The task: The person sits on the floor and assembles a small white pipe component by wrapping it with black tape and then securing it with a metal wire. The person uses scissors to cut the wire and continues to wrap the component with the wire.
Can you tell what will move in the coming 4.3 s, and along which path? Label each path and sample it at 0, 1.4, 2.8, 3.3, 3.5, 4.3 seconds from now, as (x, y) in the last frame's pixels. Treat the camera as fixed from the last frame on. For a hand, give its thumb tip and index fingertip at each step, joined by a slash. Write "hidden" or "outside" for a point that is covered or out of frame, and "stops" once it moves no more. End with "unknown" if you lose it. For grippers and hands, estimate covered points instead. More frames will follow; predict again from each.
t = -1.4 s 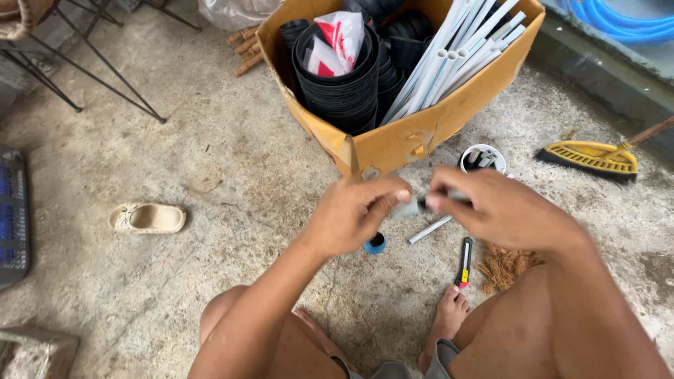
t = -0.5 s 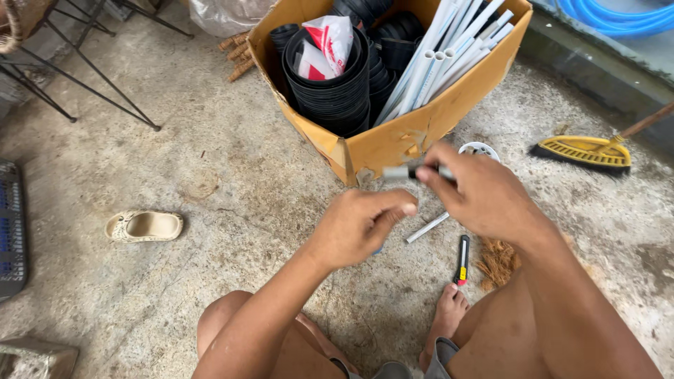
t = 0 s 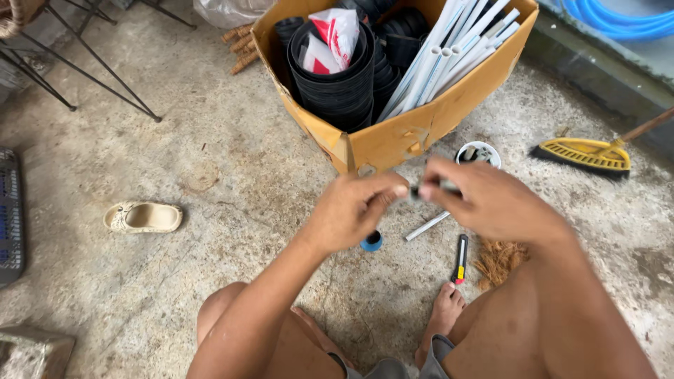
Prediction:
short white pipe with black wrapping: (417, 192) (412, 196) (423, 225) (412, 194) (419, 168) (413, 206)
left hand: (404, 197)/(414, 199) (391, 188)/(400, 193) (394, 194)/(397, 192) (393, 212)/(409, 206) (400, 200)/(406, 196) (395, 203)/(406, 204)
right hand: (423, 195)/(430, 195) (419, 198)/(424, 200) (411, 226)/(419, 227) (421, 195)/(420, 199) (427, 178)/(439, 180) (421, 212)/(426, 216)

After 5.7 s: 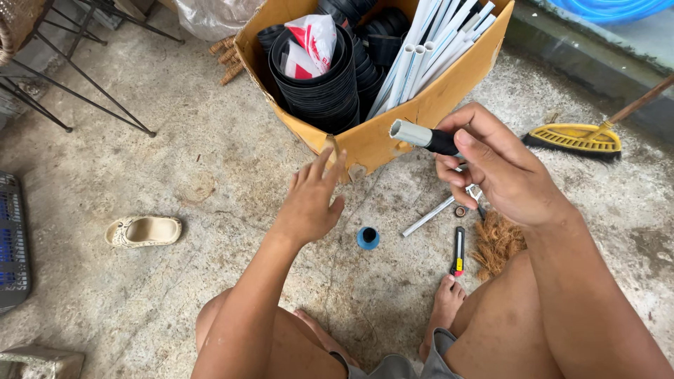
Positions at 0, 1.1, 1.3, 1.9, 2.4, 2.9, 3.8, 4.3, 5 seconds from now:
short white pipe with black wrapping: (440, 141) (351, 160) (352, 156) (356, 159) (357, 165) (354, 159) (360, 155) (357, 154) (364, 158)
left hand: (345, 196)/(344, 147) (340, 166)/(361, 142) (348, 165)/(368, 152) (358, 166)/(371, 150) (361, 172)/(370, 154) (356, 163)/(372, 149) (360, 157)/(373, 144) stops
right hand: (463, 137)/(443, 142) (388, 167)/(384, 194) (390, 160)/(355, 161) (382, 168)/(371, 166) (386, 154)/(350, 159) (374, 169)/(365, 158) (387, 152)/(379, 158) (392, 147)/(383, 173) (390, 144)/(362, 152)

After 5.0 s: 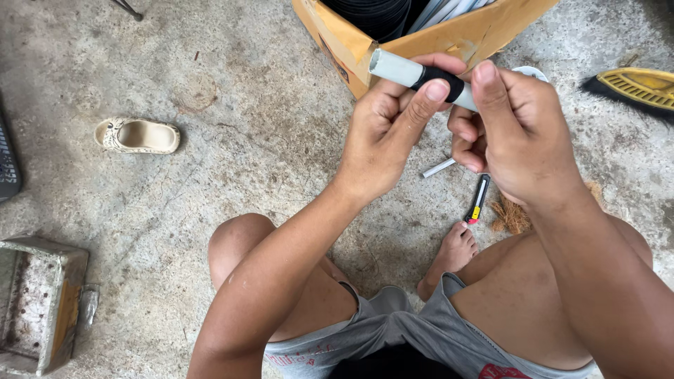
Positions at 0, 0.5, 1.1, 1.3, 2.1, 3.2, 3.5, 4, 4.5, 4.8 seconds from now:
short white pipe with black wrapping: (434, 81) (424, 66) (434, 67) (430, 61) (434, 79) (450, 120) (448, 125) (452, 117) (459, 169) (466, 139)
left hand: (431, 81)/(446, 66) (422, 77)/(444, 63) (429, 91)/(445, 64) (430, 83)/(447, 63) (439, 84)/(452, 69) (438, 108)/(436, 125) (441, 149)/(446, 150) (441, 156)/(448, 161) (438, 150)/(444, 155) (448, 141)/(450, 147)
right hand: (485, 64)/(432, 72) (465, 90)/(440, 75) (485, 60)/(434, 60) (464, 85)/(451, 66) (484, 63)/(431, 63) (466, 122)/(442, 145) (459, 136)/(448, 146) (494, 135)/(475, 140) (487, 174)/(491, 182) (480, 143)/(493, 149)

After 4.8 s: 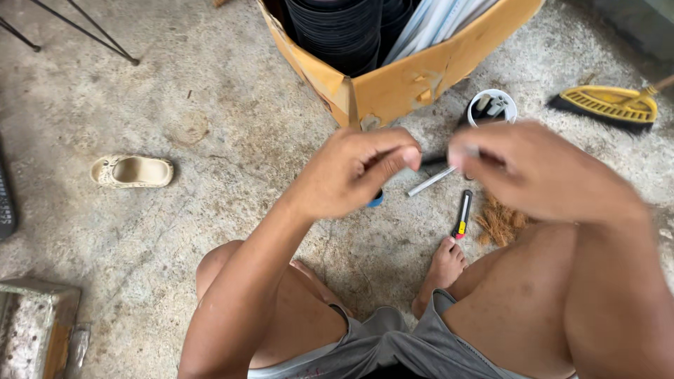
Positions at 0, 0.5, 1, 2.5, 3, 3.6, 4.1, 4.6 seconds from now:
short white pipe with black wrapping: (434, 160) (440, 192) (453, 144) (439, 130) (432, 129) (418, 135) (429, 169) (432, 201)
left hand: (415, 163)/(418, 168) (416, 155)/(418, 162) (414, 161)/(429, 162) (417, 169)/(424, 171) (405, 175)/(411, 175) (408, 178)/(414, 175) (412, 173)/(410, 182) (415, 164)/(421, 164)
right hand: (445, 164)/(460, 168) (454, 194)/(444, 186) (484, 147)/(471, 142) (455, 147)/(440, 145) (472, 138)/(467, 128) (457, 145)/(454, 140) (454, 175)/(470, 187) (450, 203)/(442, 198)

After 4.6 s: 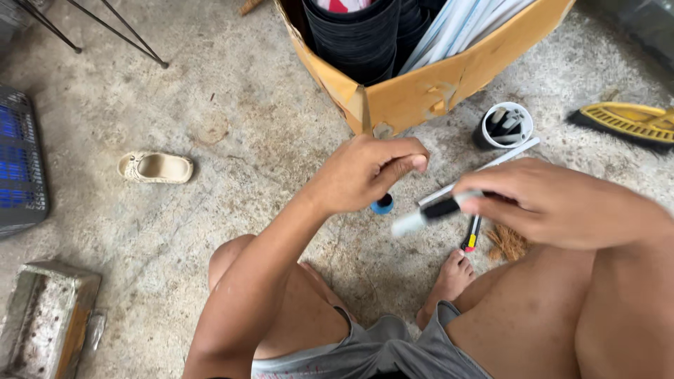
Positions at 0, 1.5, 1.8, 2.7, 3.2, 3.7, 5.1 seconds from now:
short white pipe with black wrapping: (439, 208) (439, 238) (435, 227) (441, 164) (453, 172) (442, 230) (439, 186)
left hand: (422, 172)/(428, 172) (422, 175)/(425, 181) (423, 167)/(421, 176) (422, 186)/(427, 189) (424, 190)/(423, 200) (427, 187)/(427, 194) (413, 183)/(419, 188)
right hand: (456, 211)/(449, 206) (454, 213)/(449, 208) (455, 201)/(443, 200) (469, 178)/(459, 179) (486, 181)/(484, 179) (463, 215)/(449, 205) (459, 188)/(462, 195)

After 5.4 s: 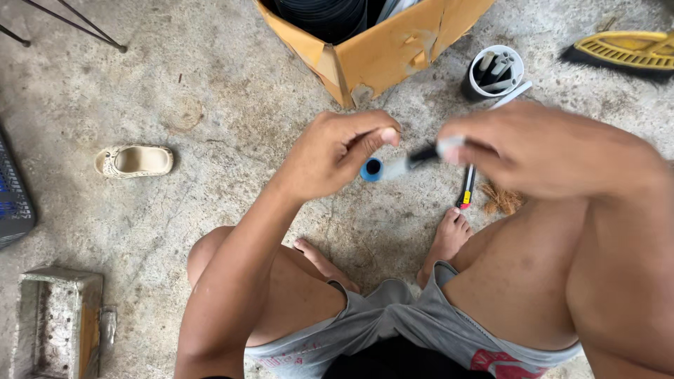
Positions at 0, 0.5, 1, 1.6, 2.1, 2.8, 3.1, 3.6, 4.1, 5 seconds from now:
short white pipe with black wrapping: (422, 156) (424, 150) (440, 101) (443, 118) (433, 189) (466, 76) (492, 14) (461, 54) (441, 83) outside
left hand: (392, 144)/(400, 144) (415, 175)/(424, 170) (406, 160)/(410, 169) (417, 157)/(420, 168) (405, 145)/(410, 151) (374, 103)/(386, 76) (343, 90)/(330, 45) (430, 105)/outside (470, 108)/(441, 59) outside
right hand: (454, 161)/(455, 163) (453, 146)/(440, 148) (483, 106)/(488, 112) (483, 126)/(484, 127) (465, 166)/(446, 162) (506, 85)/(508, 86) (517, 37)/(508, 34) (504, 77)/(507, 35) (475, 139)/(488, 57) (317, 91)/(363, 149)

